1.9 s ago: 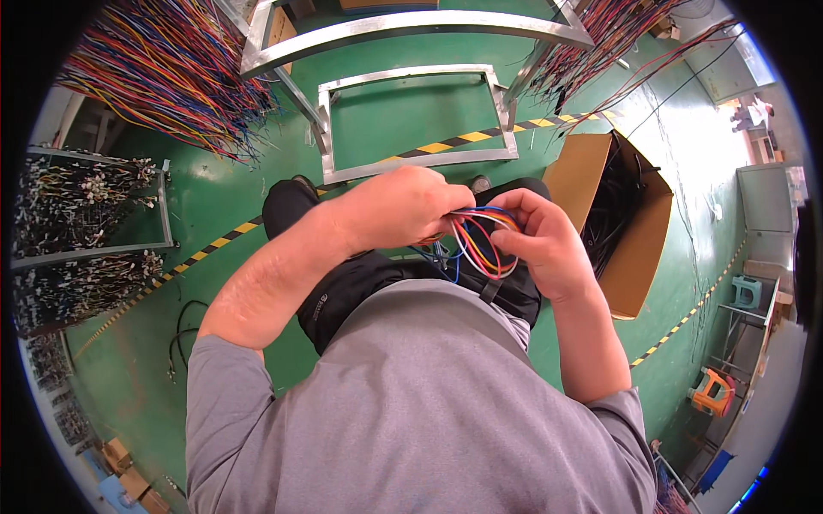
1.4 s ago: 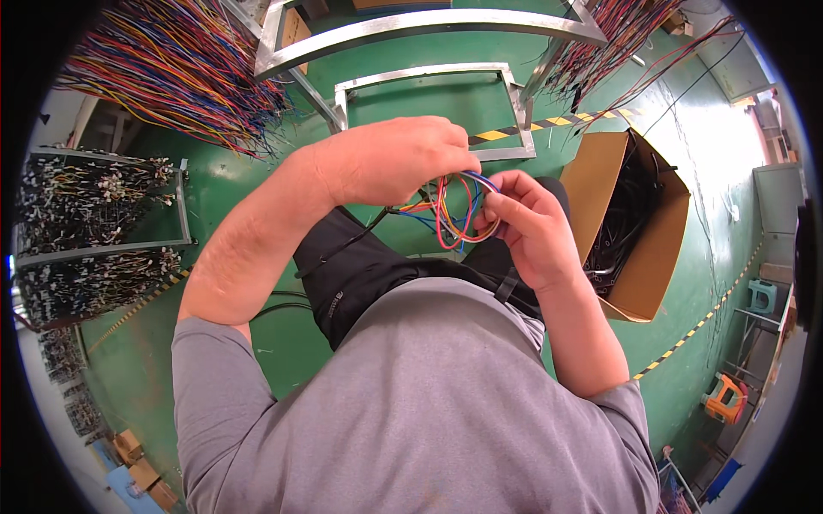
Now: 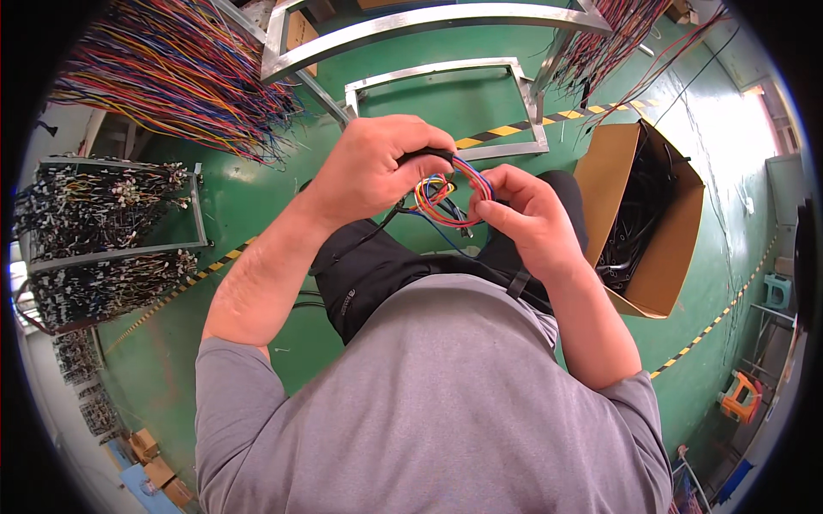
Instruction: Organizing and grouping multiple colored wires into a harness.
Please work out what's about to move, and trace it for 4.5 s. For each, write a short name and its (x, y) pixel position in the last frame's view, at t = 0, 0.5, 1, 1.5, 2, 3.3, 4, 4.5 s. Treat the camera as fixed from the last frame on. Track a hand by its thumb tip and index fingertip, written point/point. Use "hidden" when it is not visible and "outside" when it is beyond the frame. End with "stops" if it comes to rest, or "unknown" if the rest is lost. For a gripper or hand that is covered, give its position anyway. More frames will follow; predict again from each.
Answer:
black-sleeved harness of colored wires: (447, 195) (467, 199) (466, 207) (468, 198) (401, 143) (478, 244) (531, 255) (544, 275)
left hand: (442, 167)/(447, 150) (450, 174)/(460, 155) (459, 198)/(472, 173) (475, 179)/(476, 157) (403, 111)/(405, 86) (474, 199)/(486, 201) (522, 268)/(548, 235) (525, 282)/(515, 269)
right hand: (475, 201)/(474, 188) (528, 183)/(518, 176) (505, 189)/(503, 187) (497, 186)/(503, 175) (503, 110)/(500, 93) (598, 261)/(604, 259) (607, 270)/(606, 259) (594, 282)/(591, 291)

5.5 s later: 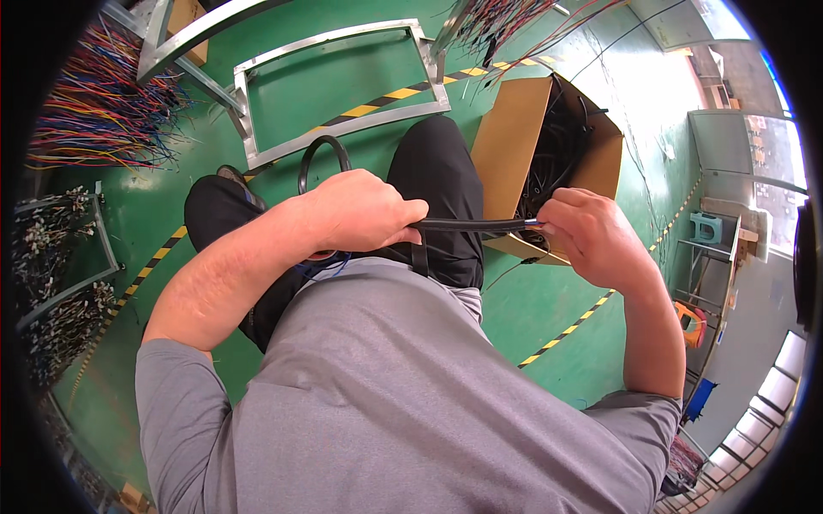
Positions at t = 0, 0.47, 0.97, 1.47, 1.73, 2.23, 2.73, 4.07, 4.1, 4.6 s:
black-sleeved harness of colored wires: (440, 225) (478, 212) (475, 188) (454, 194) (481, 218) (367, 239) (420, 231) (423, 227) (428, 228) (596, 198)
left hand: (413, 239)/(391, 218) (465, 233)/(452, 225) (460, 206)/(444, 195) (441, 218)/(431, 205) (468, 247)/(443, 226) (521, 272)/(487, 247) (405, 245)/(390, 231) (383, 243)/(363, 233) (378, 241)/(363, 231) (509, 225)/(542, 185)
right hand: (549, 227)/(550, 223) (579, 196)/(577, 194) (625, 181)/(625, 169) (553, 136)/(518, 146) (629, 166)/(591, 158) (723, 228)/(700, 208) (759, 244)/(757, 247) (734, 239)/(733, 236) (729, 236)/(730, 230) (774, 204)/(768, 179)

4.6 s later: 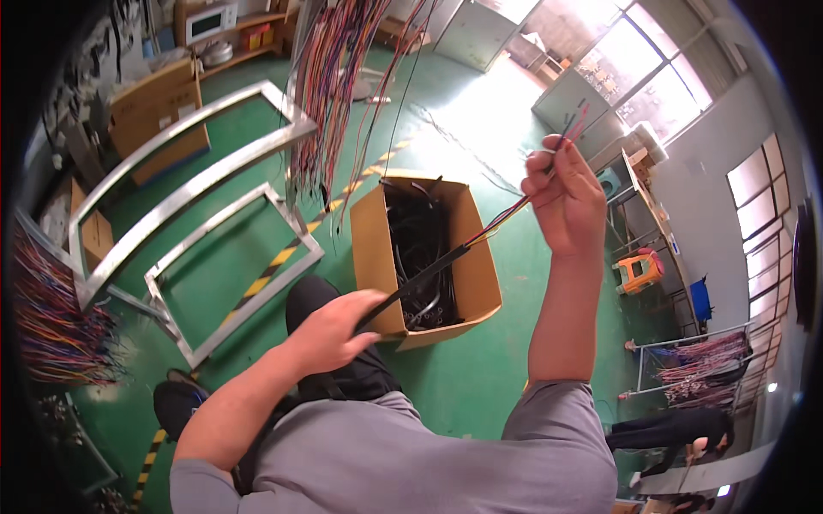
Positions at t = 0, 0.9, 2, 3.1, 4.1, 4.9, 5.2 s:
black-sleeved harness of colored wires: (405, 289) (422, 226) (429, 245) (410, 279) (302, 370) (312, 368) (302, 385)
left hand: (373, 339)/(379, 297) (420, 237)/(427, 252) (428, 251)/(435, 262) (417, 290)/(423, 294) (311, 385)/(303, 370) (197, 433)/(193, 437) (197, 444)/(195, 445)
right hand: (569, 150)/(548, 138) (523, 111)/(490, 89) (558, 127)/(525, 126) (531, 111)/(510, 109) unknown

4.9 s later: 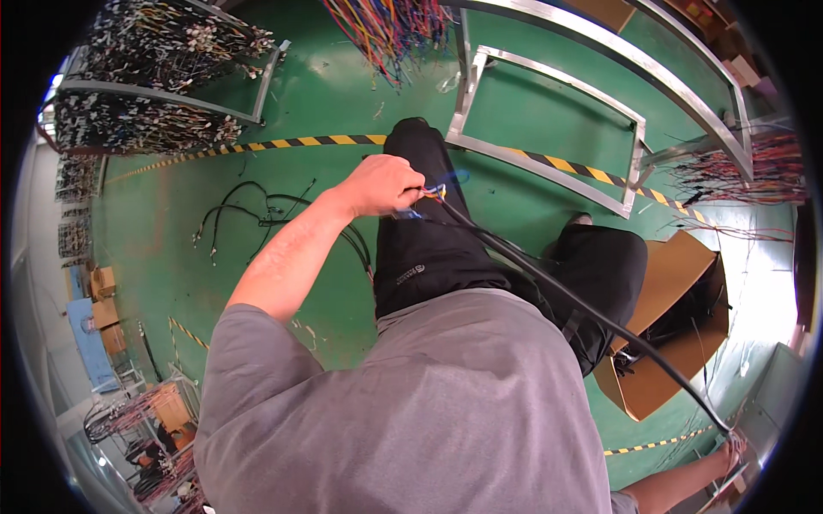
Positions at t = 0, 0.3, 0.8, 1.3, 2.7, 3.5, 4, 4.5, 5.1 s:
black-sleeved harness of colored wires: (547, 278) (531, 279) (541, 278) (539, 284) (527, 300) (533, 305) (521, 297) (541, 302) (519, 285)
left hand: (416, 194)/(406, 191) (400, 198)/(397, 196) (427, 219)/(429, 219) (433, 236)/(432, 226) (435, 206)/(430, 199) (450, 268)/(452, 255) (294, 169)/(310, 179) (391, 235)/(400, 208) (388, 210)/(380, 205)
right hand: (740, 451)/(746, 441) (729, 432)/(734, 419) (734, 442)/(739, 429) (721, 457)/(726, 444) (706, 457)/(710, 447) (691, 471)/(696, 463) (692, 451)/(695, 443) (714, 437)/(717, 429) (703, 403)/(704, 396)

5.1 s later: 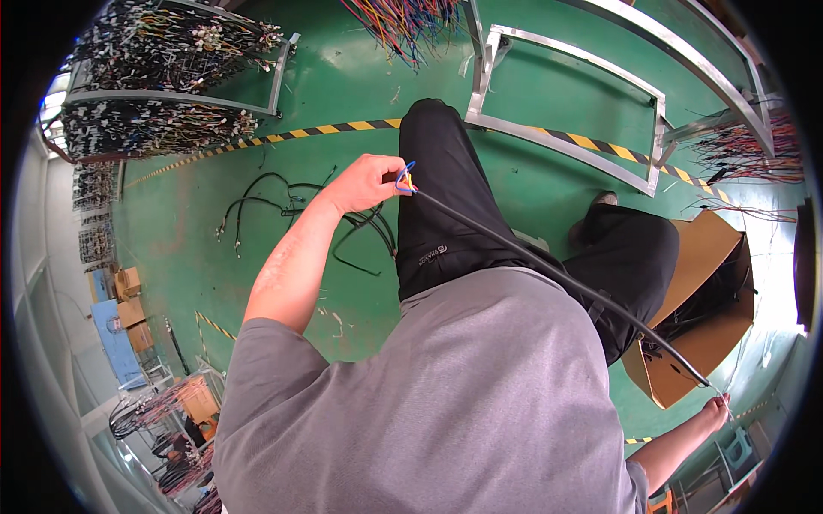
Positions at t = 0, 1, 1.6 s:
black-sleeved harness of colored wires: (547, 267) (589, 266) (712, 331)
left hand: (411, 191)/(403, 186) (374, 108)/(390, 102) (704, 339)/(724, 317)
right hand: (727, 397)/(729, 389) (732, 384)/(733, 376) (764, 395)/(767, 383)

